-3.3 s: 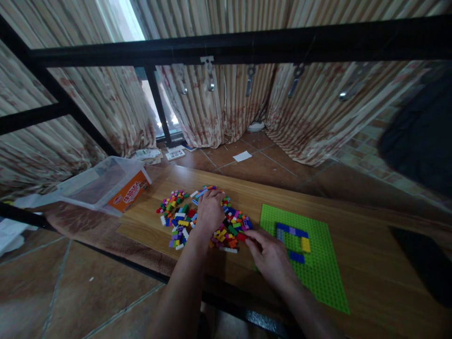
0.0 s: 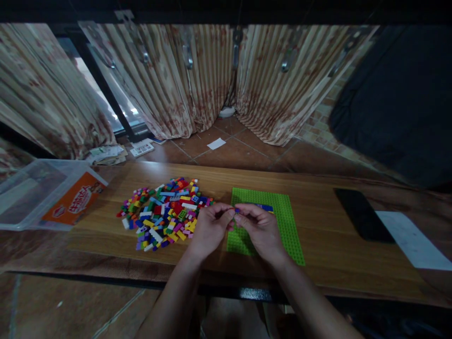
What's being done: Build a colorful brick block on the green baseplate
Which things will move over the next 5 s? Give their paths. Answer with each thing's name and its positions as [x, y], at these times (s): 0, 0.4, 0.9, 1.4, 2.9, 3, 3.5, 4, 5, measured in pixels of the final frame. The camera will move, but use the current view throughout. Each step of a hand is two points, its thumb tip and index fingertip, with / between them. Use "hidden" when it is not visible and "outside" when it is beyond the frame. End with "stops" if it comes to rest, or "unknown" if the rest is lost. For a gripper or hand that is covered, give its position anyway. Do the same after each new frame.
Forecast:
left hand: [239, 211]/[239, 215] [237, 209]/[239, 213] [236, 211]/[237, 214] [182, 207]/[183, 208] [192, 213]/[201, 211] [192, 213]/[200, 210] [191, 213]/[200, 211] [192, 214]/[201, 212] [182, 208]/[190, 203]
right hand: [235, 216]/[234, 209] [239, 210]/[235, 205] [239, 211]/[238, 210] [225, 210]/[224, 203] [211, 219]/[204, 218] [211, 219]/[205, 219] [211, 219]/[206, 223] [208, 222]/[205, 221] [224, 213]/[216, 212]

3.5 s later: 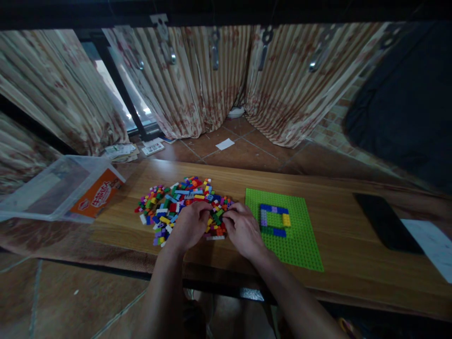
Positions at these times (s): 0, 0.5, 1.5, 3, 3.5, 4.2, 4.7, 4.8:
left hand: [207, 211]/[215, 210] [207, 212]/[215, 211] [197, 206]/[205, 202] [217, 214]/[222, 214] [208, 208]/[219, 211] [225, 201]/[230, 201] [276, 232]/[284, 214] [275, 231]/[283, 211]
right hand: [226, 218]/[220, 222] [222, 221]/[220, 220] [239, 213]/[231, 212] [228, 222]/[221, 219] [229, 221]/[222, 218] [252, 214]/[246, 209] [295, 223]/[292, 228] [291, 222]/[290, 227]

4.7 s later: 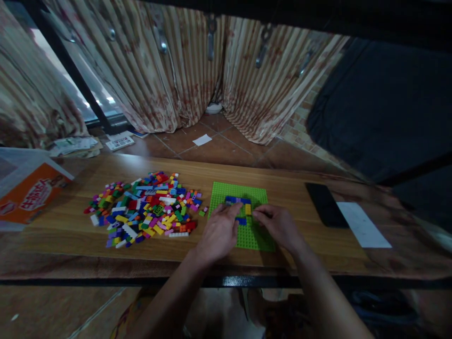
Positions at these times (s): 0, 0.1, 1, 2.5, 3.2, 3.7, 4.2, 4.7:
left hand: [236, 222]/[244, 205] [236, 221]/[244, 202] [237, 222]/[245, 199] [245, 226]/[250, 210] [217, 203]/[220, 189] [221, 207]/[223, 194] [226, 211]/[228, 198] [207, 197]/[206, 185]
right hand: [254, 212]/[252, 217] [251, 212]/[250, 217] [256, 207]/[255, 215] [252, 212]/[249, 216] [246, 211]/[250, 215] [245, 211]/[251, 217] [254, 199]/[252, 209] [239, 204]/[244, 190]

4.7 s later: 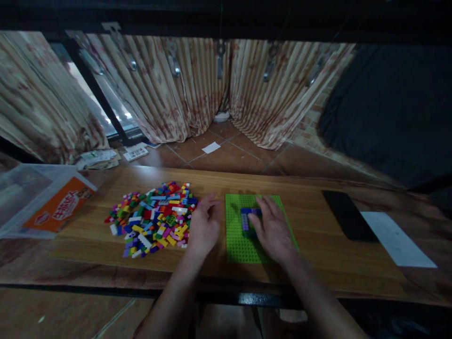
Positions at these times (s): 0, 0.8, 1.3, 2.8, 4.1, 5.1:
long white brick: [182, 246] [182, 246] [187, 245] [252, 214] [257, 215] [256, 215]
left hand: [218, 207]/[217, 195] [171, 193]/[167, 187] [176, 193]/[173, 187] [242, 227]/[247, 212] [249, 228]/[251, 214] [248, 228]/[251, 216]
right hand: [251, 214]/[256, 199] [228, 227]/[233, 209] [192, 249]/[190, 246] [257, 214]/[255, 216] [270, 210]/[268, 209] [264, 213]/[263, 210]

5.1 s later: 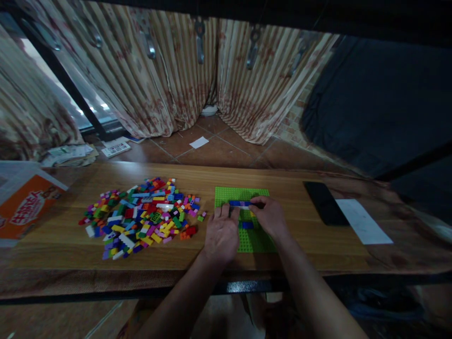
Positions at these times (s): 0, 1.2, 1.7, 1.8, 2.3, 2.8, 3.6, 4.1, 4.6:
red brick: hidden [190, 233] [190, 233] [189, 233] [193, 223] [237, 198] [243, 211] stops
left hand: [235, 221]/[238, 210] [168, 186]/[172, 183] [160, 189]/[161, 185] [160, 190]/[160, 186] [166, 192]/[166, 189] [197, 199]/[199, 197] [231, 219]/[237, 208] [238, 225]/[243, 211] [238, 225]/[242, 210]
right hand: [251, 206]/[249, 203] [253, 192]/[251, 195] [200, 232]/[193, 227] [196, 237]/[188, 230] [197, 227]/[192, 225] [238, 201]/[237, 196] [245, 212]/[244, 211] [246, 212]/[246, 210] [247, 207]/[249, 208]

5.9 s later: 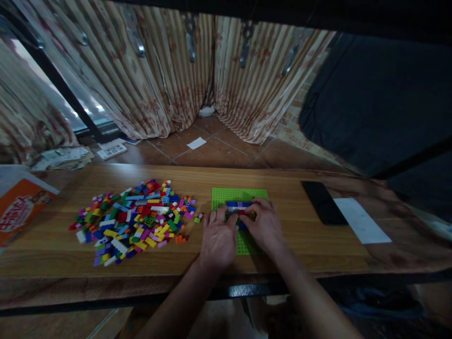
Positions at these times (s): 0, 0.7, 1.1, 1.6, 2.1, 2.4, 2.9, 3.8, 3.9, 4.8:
left hand: [235, 226]/[237, 217] [234, 225]/[238, 216] [234, 224]/[237, 213] [233, 229]/[242, 211] [234, 229]/[242, 211] [235, 228]/[242, 211] [229, 223]/[239, 205] [134, 186]/[142, 190] [115, 186]/[126, 197] [126, 191]/[132, 200]
right hand: [242, 214]/[245, 214] [247, 213]/[245, 213] [245, 213]/[244, 213] [255, 206]/[252, 209] [246, 205]/[249, 209] [245, 205]/[249, 208] [255, 198]/[253, 204] [205, 223]/[202, 226] [198, 226]/[196, 230] [184, 234]/[184, 234]

